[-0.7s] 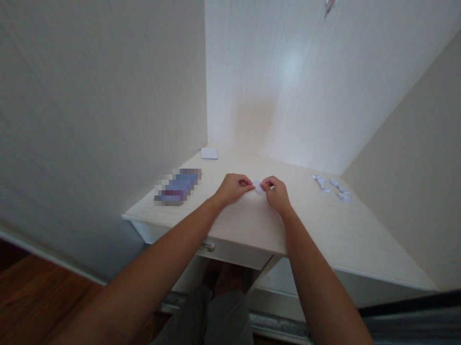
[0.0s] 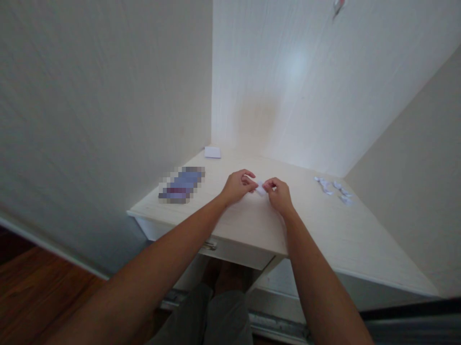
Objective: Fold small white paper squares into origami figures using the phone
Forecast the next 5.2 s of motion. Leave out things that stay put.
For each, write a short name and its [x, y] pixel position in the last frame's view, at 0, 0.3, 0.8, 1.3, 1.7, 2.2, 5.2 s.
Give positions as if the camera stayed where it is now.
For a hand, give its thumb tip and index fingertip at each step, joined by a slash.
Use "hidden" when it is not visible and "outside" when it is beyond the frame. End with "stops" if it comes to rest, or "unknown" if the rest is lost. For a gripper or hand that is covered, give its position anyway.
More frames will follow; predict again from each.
left hand: [258, 187]/[255, 179] [258, 186]/[254, 179] [261, 188]/[258, 180] [265, 192]/[260, 182] [263, 195]/[260, 179] [264, 195]/[262, 192] [259, 186]/[259, 187]

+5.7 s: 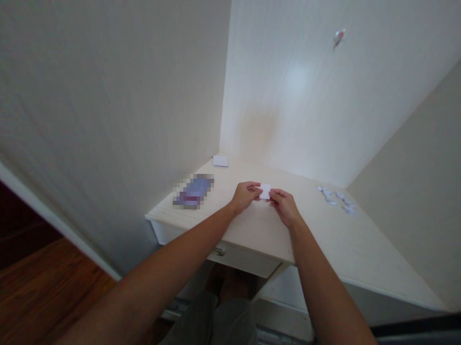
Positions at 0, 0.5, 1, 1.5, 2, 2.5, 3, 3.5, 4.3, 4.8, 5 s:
small white origami paper: [264, 192] [273, 218] [297, 232] [289, 247] [279, 250] [271, 241] [252, 232] [246, 227] stops
left hand: [266, 192]/[262, 187] [270, 218]/[267, 206] [300, 247]/[296, 232] [292, 262]/[285, 238] [280, 249]/[287, 231] [270, 239]/[264, 222] [249, 229]/[251, 220] [245, 221]/[243, 215] [236, 231]/[249, 225] stops
right hand: [270, 193]/[269, 194] [273, 222]/[272, 217] [293, 252]/[292, 238] [286, 268]/[294, 248] [282, 260]/[288, 241] [287, 250]/[286, 235] [259, 241]/[252, 236] [252, 237]/[247, 229] [251, 234]/[244, 230] stops

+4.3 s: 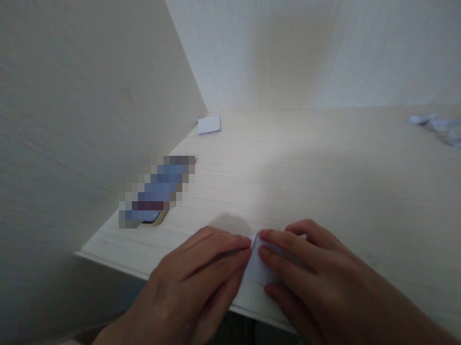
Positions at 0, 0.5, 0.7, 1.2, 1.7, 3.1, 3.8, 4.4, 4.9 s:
small white origami paper: [256, 264] [256, 264] [255, 265] [256, 266] [255, 266] [251, 262] [262, 265] [272, 241] [274, 248]
left hand: [233, 269]/[259, 255] [232, 279]/[263, 261] [231, 279]/[264, 259] [225, 288]/[259, 261] [230, 292]/[259, 264] outside/[248, 281] outside/[245, 252] [254, 245]/[258, 239] [259, 265]/[259, 257]
right hand: [267, 280]/[249, 268] [271, 274]/[257, 263] [274, 275]/[256, 266] [275, 276]/[255, 256] [275, 279]/[257, 262] [279, 299]/[256, 263] [285, 283]/[263, 250] [282, 260]/[278, 223] [278, 235]/[284, 218]

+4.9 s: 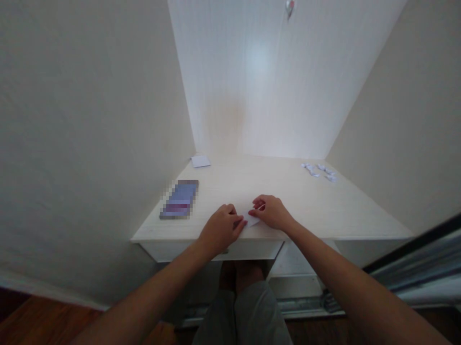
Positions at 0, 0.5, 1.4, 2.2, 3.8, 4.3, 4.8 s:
small white origami paper: [250, 218] [247, 221] [244, 222] stops
right hand: [251, 214]/[253, 206] [251, 213]/[252, 214] [252, 226]/[245, 223] [253, 227]/[242, 226] [250, 224]/[241, 224] stops

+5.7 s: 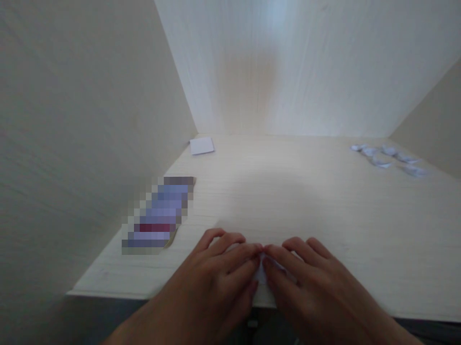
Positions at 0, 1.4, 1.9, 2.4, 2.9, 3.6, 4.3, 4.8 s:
small white origami paper: [261, 266] [279, 288] [269, 254] [264, 258] outside hidden hidden hidden
left hand: [253, 278]/[268, 265] [284, 334]/[271, 280] [269, 260]/[266, 255] [278, 253]/[271, 244] unknown
right hand: [275, 280]/[267, 274] [317, 324]/[295, 288] [271, 259]/[274, 242] [276, 264]/[280, 236] outside unknown

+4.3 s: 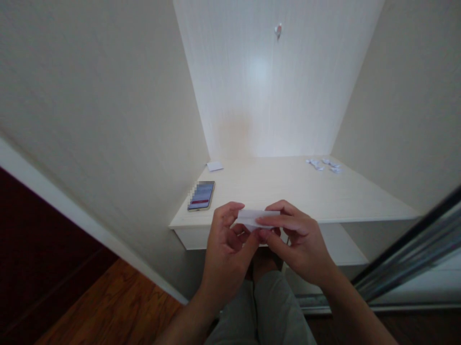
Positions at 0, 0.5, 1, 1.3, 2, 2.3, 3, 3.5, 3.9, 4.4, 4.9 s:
small white origami paper: [256, 219] [265, 223] [269, 224] [272, 222] [270, 217] [269, 216] [269, 211] [273, 213] [272, 215] [289, 226] [258, 235]
left hand: [265, 232]/[242, 210] [264, 227]/[265, 226] [265, 230]/[272, 220] [266, 228]/[273, 219] [268, 218]/[270, 217] [267, 215]/[271, 217] [267, 207]/[265, 210] [266, 206]/[265, 212] [266, 209]/[265, 216] [245, 218]/[243, 225] [252, 240]/[251, 245]
right hand: [263, 234]/[255, 224] [268, 227]/[268, 222] [274, 231]/[270, 222] [275, 229]/[272, 218] [273, 222]/[272, 224] [273, 216]/[269, 219] [274, 208]/[273, 215] [282, 208]/[279, 214] [279, 211]/[275, 217] [299, 221]/[296, 229] [270, 243]/[263, 245]

